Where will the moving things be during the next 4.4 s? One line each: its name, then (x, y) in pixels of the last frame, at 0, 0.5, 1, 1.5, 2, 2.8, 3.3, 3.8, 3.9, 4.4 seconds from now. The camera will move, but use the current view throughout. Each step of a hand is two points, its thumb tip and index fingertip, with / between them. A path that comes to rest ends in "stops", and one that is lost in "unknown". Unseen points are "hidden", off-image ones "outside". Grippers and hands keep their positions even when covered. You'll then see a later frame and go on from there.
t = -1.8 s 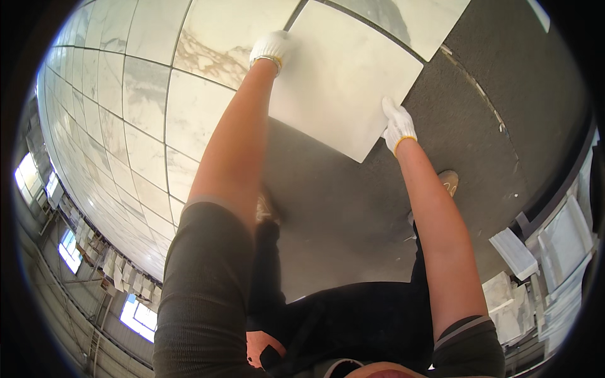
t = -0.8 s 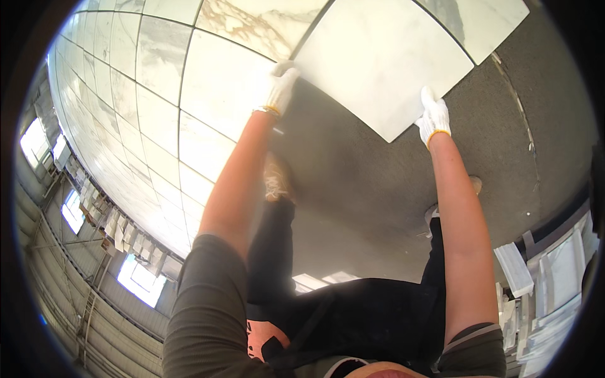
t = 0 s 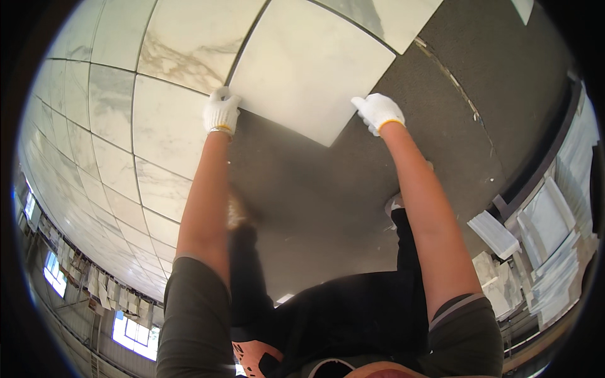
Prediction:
left hand: (237, 98)/(229, 91) (294, 5)/outside (285, 5)/outside (283, 35)/(270, 15) (251, 229)/(243, 216) (245, 329)/(241, 318) (197, 328)/(195, 315) (213, 364)/(205, 348) (228, 374)/(220, 359) (233, 376)/(227, 357)
right hand: (358, 97)/(368, 107) (391, 48)/(396, 54) (390, 50)/(395, 57) (393, 58)/(399, 50) (327, 218)/(331, 204) (354, 359)/(362, 331) outside (391, 343)/(392, 342) (386, 342)/(388, 342) (385, 362)/(384, 360)

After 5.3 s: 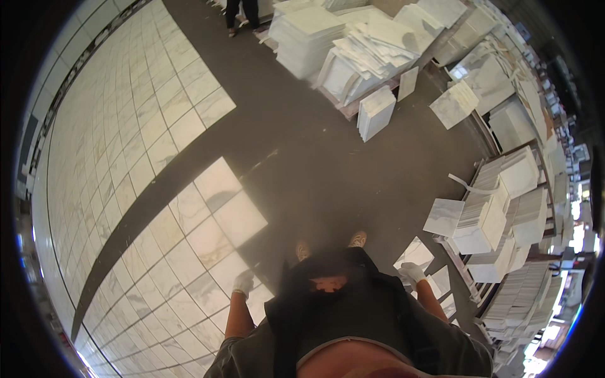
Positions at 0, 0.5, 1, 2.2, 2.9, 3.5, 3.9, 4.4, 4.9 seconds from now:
left hand: (252, 274)/(252, 269) (269, 243)/(269, 246) (313, 225)/(315, 222) (343, 203)/(341, 201) (378, 150)/(374, 149) (371, 119)/(364, 118) (393, 69)/(384, 72) (410, 63)/(409, 67) (408, 57)/(406, 64)
right hand: (399, 270)/(399, 267) (407, 271)/(407, 269) (435, 244)/(436, 243) (453, 160)/(451, 159) (457, 133)/(455, 132) (451, 102)/(449, 101) (425, 45)/(421, 46) (407, 35)/(403, 33) (406, 34)/(402, 32)

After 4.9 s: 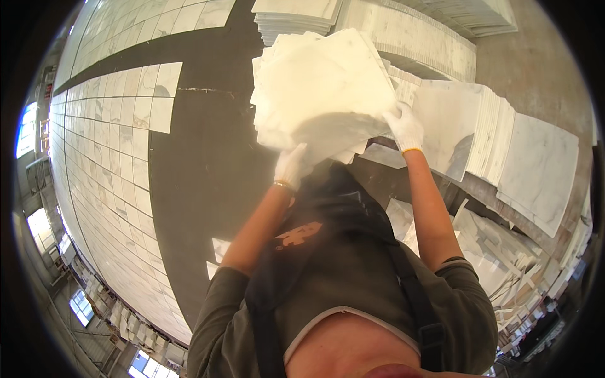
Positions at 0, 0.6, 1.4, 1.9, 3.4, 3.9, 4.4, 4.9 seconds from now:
marble tile with dark gray patch: (336, 94) (337, 104) (476, 134) (443, 120) (431, 130) (445, 123) stops
white marble tile with faint speckles: hidden hidden (338, 98) (338, 98) (332, 100) (334, 95) (339, 96) (252, 149)
left hand: (303, 146)/(302, 148) (317, 149)/(319, 150) (360, 171)/(362, 165) (295, 167)/(295, 164) (314, 146)/(311, 141) (310, 148)/(305, 140) (313, 131)/(314, 129) (227, 201)/(229, 184)
right hand: (386, 113)/(397, 105) (407, 86)/(393, 84) (506, 165)/(505, 152) (460, 136)/(462, 131) (428, 112)/(428, 116) (387, 106)/(391, 104) (381, 67)/(374, 70) (304, 113)/(301, 106)

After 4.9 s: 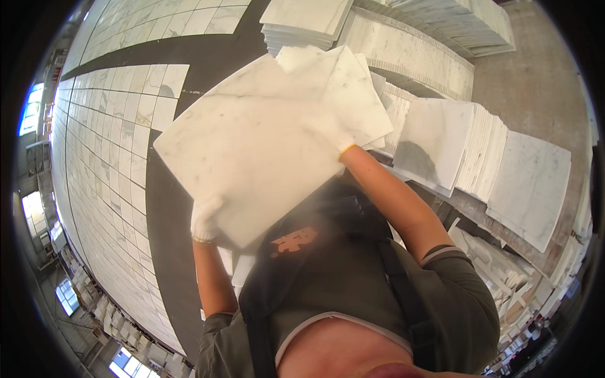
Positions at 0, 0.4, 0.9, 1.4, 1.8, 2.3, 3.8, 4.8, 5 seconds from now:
white marble tile with faint speckles: (248, 151) (187, 205) (200, 238) (212, 249) (208, 250) (228, 270) (209, 294) (159, 283) (147, 279)
white marble tile with diagonal veins: (352, 99) (326, 111) (335, 108) (337, 104) (325, 100) (265, 141) (193, 178) (148, 183) (151, 180)
left hand: (220, 200)/(223, 184) (183, 239)/(183, 226) (204, 256)/(204, 251) (222, 262)/(218, 256) (222, 257)/(224, 254) (241, 269)/(240, 266) (226, 295)/(224, 294) (172, 288)/(173, 287) (159, 287)/(161, 285)
right hand: (299, 122)/(297, 116) (330, 116)/(334, 107) (374, 115)/(381, 105) (386, 106)/(382, 101) (361, 105)/(362, 94) (295, 140)/(293, 123) (204, 172)/(209, 167) (148, 182)/(151, 179) (153, 183)/(156, 180)

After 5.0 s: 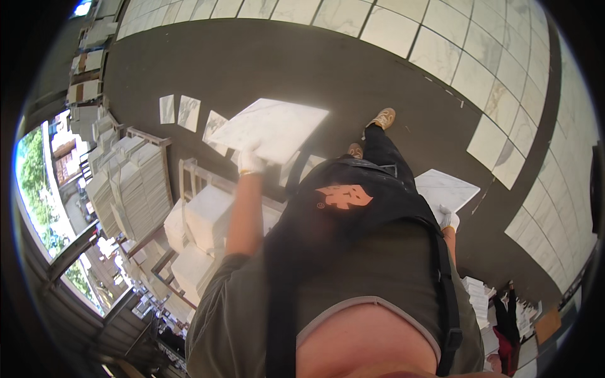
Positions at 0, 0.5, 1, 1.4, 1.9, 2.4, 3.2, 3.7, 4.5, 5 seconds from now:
white marble tile with faint speckles: (269, 129) (287, 68) (321, 47) (331, 52) (333, 55) (330, 55) (327, 58) stops
white marble tile with diagonal veins: (444, 193) (443, 138) (422, 96) (415, 96) (415, 96) (428, 88) (429, 86) (429, 86) (425, 89) (417, 96)
left hand: (256, 145)/(257, 138) (270, 69)/(272, 68) (312, 46)/(311, 46) (326, 54)/(324, 55) (326, 57)/(325, 58) (323, 58)/(321, 58) (318, 62)/(316, 62) stops
right hand: (440, 207)/(441, 206) (436, 156)/(437, 158) (415, 112)/(416, 113) (417, 110)/(417, 111) (414, 119)/(416, 119) (427, 111)/(429, 110) (428, 107)/(433, 106) (428, 105)/(432, 104) (424, 111)/(426, 110) (414, 118)/(412, 119)

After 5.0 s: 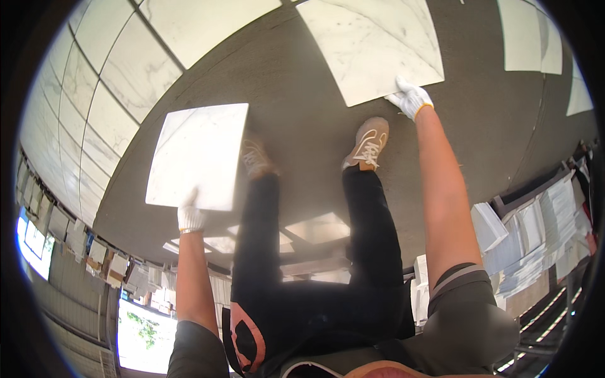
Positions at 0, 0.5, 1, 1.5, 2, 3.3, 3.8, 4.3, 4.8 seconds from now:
white marble tile with faint speckles: (199, 155) (197, 153) (201, 156) (200, 157) (196, 154) (178, 157) (181, 156) (184, 157) (182, 151)
left hand: (193, 189)/(195, 181) (194, 188)/(197, 182) (198, 194)/(202, 187) (196, 193)/(202, 186) (198, 184)/(200, 176) (173, 179)/(179, 161) (174, 182)/(178, 164) (177, 187)/(181, 171) (170, 176)/(173, 159)
right hand: (398, 78)/(393, 76) (414, 61)/(430, 53) (400, 27)/(429, 10) (400, 28)/(430, 12) (366, 100)/(385, 86) outside outside outside outside

